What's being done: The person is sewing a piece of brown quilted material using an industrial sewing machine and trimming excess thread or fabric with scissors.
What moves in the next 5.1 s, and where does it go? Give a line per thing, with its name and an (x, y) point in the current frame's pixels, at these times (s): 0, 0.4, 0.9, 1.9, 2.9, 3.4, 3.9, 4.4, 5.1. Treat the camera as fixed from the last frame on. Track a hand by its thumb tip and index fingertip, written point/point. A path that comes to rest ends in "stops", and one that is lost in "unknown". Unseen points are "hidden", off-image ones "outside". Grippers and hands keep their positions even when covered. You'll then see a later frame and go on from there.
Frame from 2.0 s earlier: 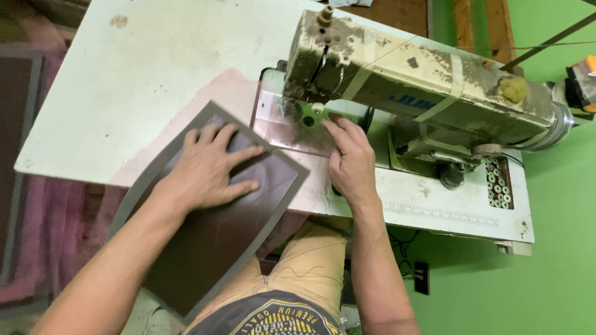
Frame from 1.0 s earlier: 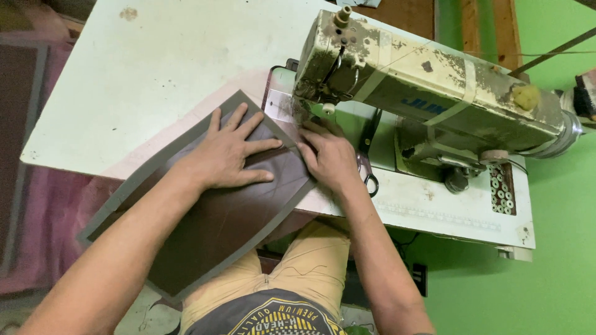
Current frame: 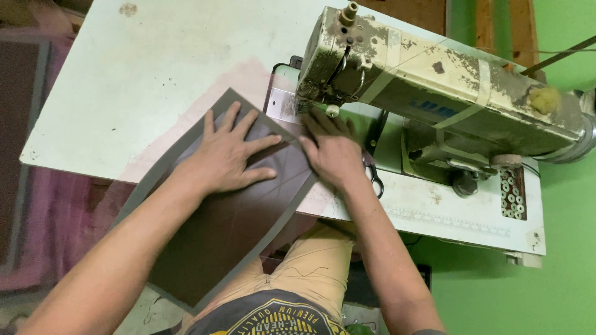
brown quilted panel with gray backing: (212, 195) (222, 183) (218, 176) (214, 175) (211, 178) (212, 172) (211, 153) (213, 138) (217, 124)
left hand: (277, 178)/(276, 144) (295, 148)/(291, 116) (293, 138)/(289, 105) (286, 153)/(288, 126) (289, 181)/(276, 128) (291, 171)/(277, 119) (293, 156)/(279, 102) (280, 164)/(267, 109) (282, 152)/(269, 96)
right hand: (291, 138)/(295, 118) (322, 112)/(334, 117) (312, 135)/(324, 151) (311, 140)/(317, 147) (311, 141)/(310, 139) (315, 128)/(310, 120) (319, 119)/(317, 107) (322, 110)/(331, 116) (325, 114)/(339, 124)

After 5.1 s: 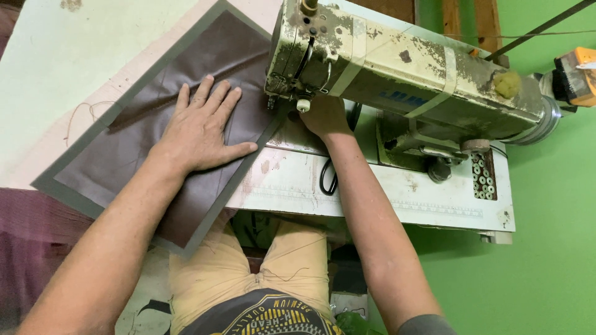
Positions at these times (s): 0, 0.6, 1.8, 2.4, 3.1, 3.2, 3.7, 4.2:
brown quilted panel with gray backing: (184, 126) (186, 119) (185, 109) (191, 113) (190, 113) (190, 112) (207, 118) (224, 147)
left hand: (255, 152)/(238, 94) (260, 140)/(238, 84) (258, 136)/(253, 85) (262, 136)/(255, 86) (264, 134)/(255, 85) (265, 133)/(254, 84) (274, 137)/(251, 87) (267, 142)/(264, 115)
right hand: (298, 109)/(314, 118) (310, 110)/(320, 119) (584, 113)/(554, 126) (524, 150)/(528, 149) (527, 147)/(520, 127) (546, 144)/(545, 133) (540, 142)/(525, 142) (391, 155)/(416, 133)

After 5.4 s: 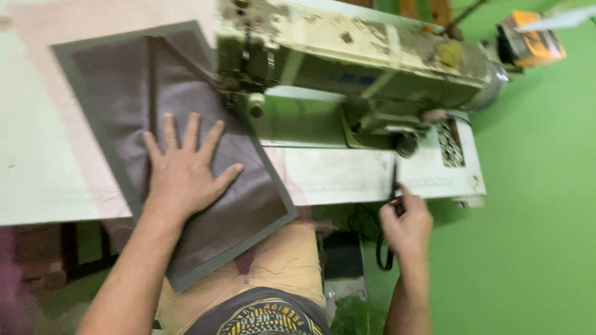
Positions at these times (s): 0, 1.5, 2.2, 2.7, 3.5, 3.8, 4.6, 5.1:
brown quilted panel with gray backing: (179, 144) (186, 149) (177, 152) (178, 150) (183, 95) (182, 84) (183, 75) (184, 75)
black scissors: (393, 209) (454, 176) stops
left hand: (242, 170)/(220, 126) (240, 170)/(213, 123) (217, 169)/(214, 127) (222, 174)/(221, 140) (220, 133)/(219, 101) (219, 121)/(218, 89) (230, 135)/(207, 98) (235, 147)/(207, 100)
right hand: (389, 208)/(399, 187) (252, 143)/(245, 121) (249, 208)/(236, 188) (260, 203)/(257, 180) (259, 167)/(259, 142) (280, 150)/(279, 127) (269, 126)/(269, 122) (267, 129)/(269, 126)

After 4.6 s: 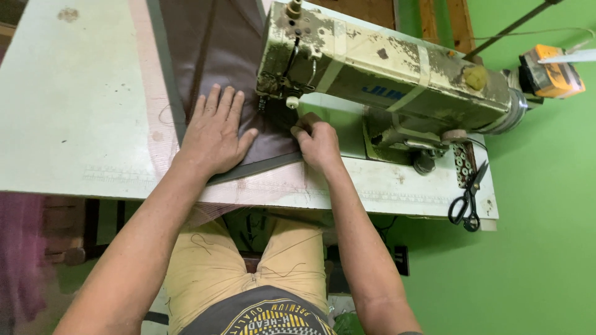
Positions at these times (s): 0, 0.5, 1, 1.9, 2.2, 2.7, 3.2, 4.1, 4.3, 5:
brown quilted panel with gray backing: (222, 74) (222, 74) (219, 73) (221, 74) (220, 75) (223, 66) (226, 53) (225, 41) (226, 41) (198, 41)
left hand: (258, 134)/(240, 97) (262, 145)/(240, 99) (270, 156)/(266, 148) (257, 150)/(246, 113) (251, 151)/(238, 113) (249, 140)/(240, 105) (244, 117)/(238, 84) (246, 98)/(238, 64) (245, 95)/(239, 63) (238, 99)/(226, 72)
right hand: (294, 130)/(293, 126) (292, 132)/(294, 130) (292, 134)/(291, 126) (278, 161)/(280, 135) (274, 168)/(284, 138) (280, 154)/(287, 130) (282, 131)/(293, 109) (286, 113)/(298, 112) (286, 112)/(299, 110) (298, 108)/(303, 118)

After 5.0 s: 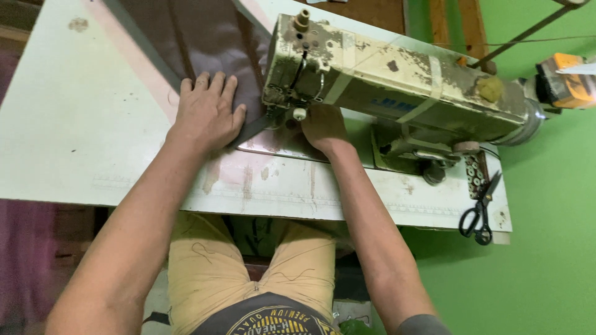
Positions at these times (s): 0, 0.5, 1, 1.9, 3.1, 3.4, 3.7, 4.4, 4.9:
brown quilted panel with gray backing: (205, 51) (205, 204) (218, 210) (207, 197) (208, 176) stops
left hand: (245, 109)/(233, 81) (244, 159)/(244, 146) (263, 166)/(261, 126) (263, 158)/(256, 113) (266, 220)/(269, 178) (267, 219)/(270, 182) (265, 210)/(264, 183) (256, 212)/(252, 189) (250, 196)/(249, 181)
right hand: (305, 116)/(309, 126) (282, 143)/(290, 154) (288, 143)/(293, 157) (285, 129)/(285, 115) (427, 179)/(443, 172) (423, 172)/(433, 175) (360, 171)/(360, 156) (279, 168)/(266, 158) (278, 216)/(263, 204)

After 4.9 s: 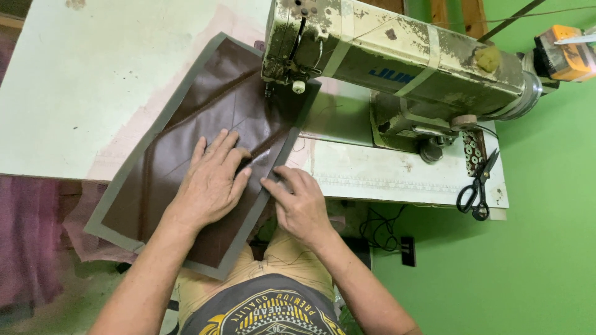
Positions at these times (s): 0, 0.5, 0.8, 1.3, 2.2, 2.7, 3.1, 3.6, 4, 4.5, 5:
brown quilted panel with gray backing: (209, 154) (206, 153) (208, 151) (203, 136) (202, 94) (205, 77) (206, 72) (206, 71) (209, 87) stops
left hand: (250, 172)/(249, 157) (261, 191)/(246, 142) (261, 190)/(247, 140) (260, 176)/(245, 121) (262, 143)/(244, 83) (263, 125)/(246, 65) (259, 105)/(249, 56) (247, 122)/(245, 78) (252, 120)/(251, 97) (263, 123)/(259, 94) (263, 125)/(260, 93)
right hand: (278, 192)/(263, 180) (285, 161)/(283, 139) (285, 159)/(283, 136) (284, 142)/(283, 119) (286, 100)/(291, 93) (287, 88)/(302, 104) (289, 89)/(309, 111) (291, 91)/(296, 105) (277, 134)/(272, 113) (288, 133)/(278, 113) (284, 137)/(274, 118)

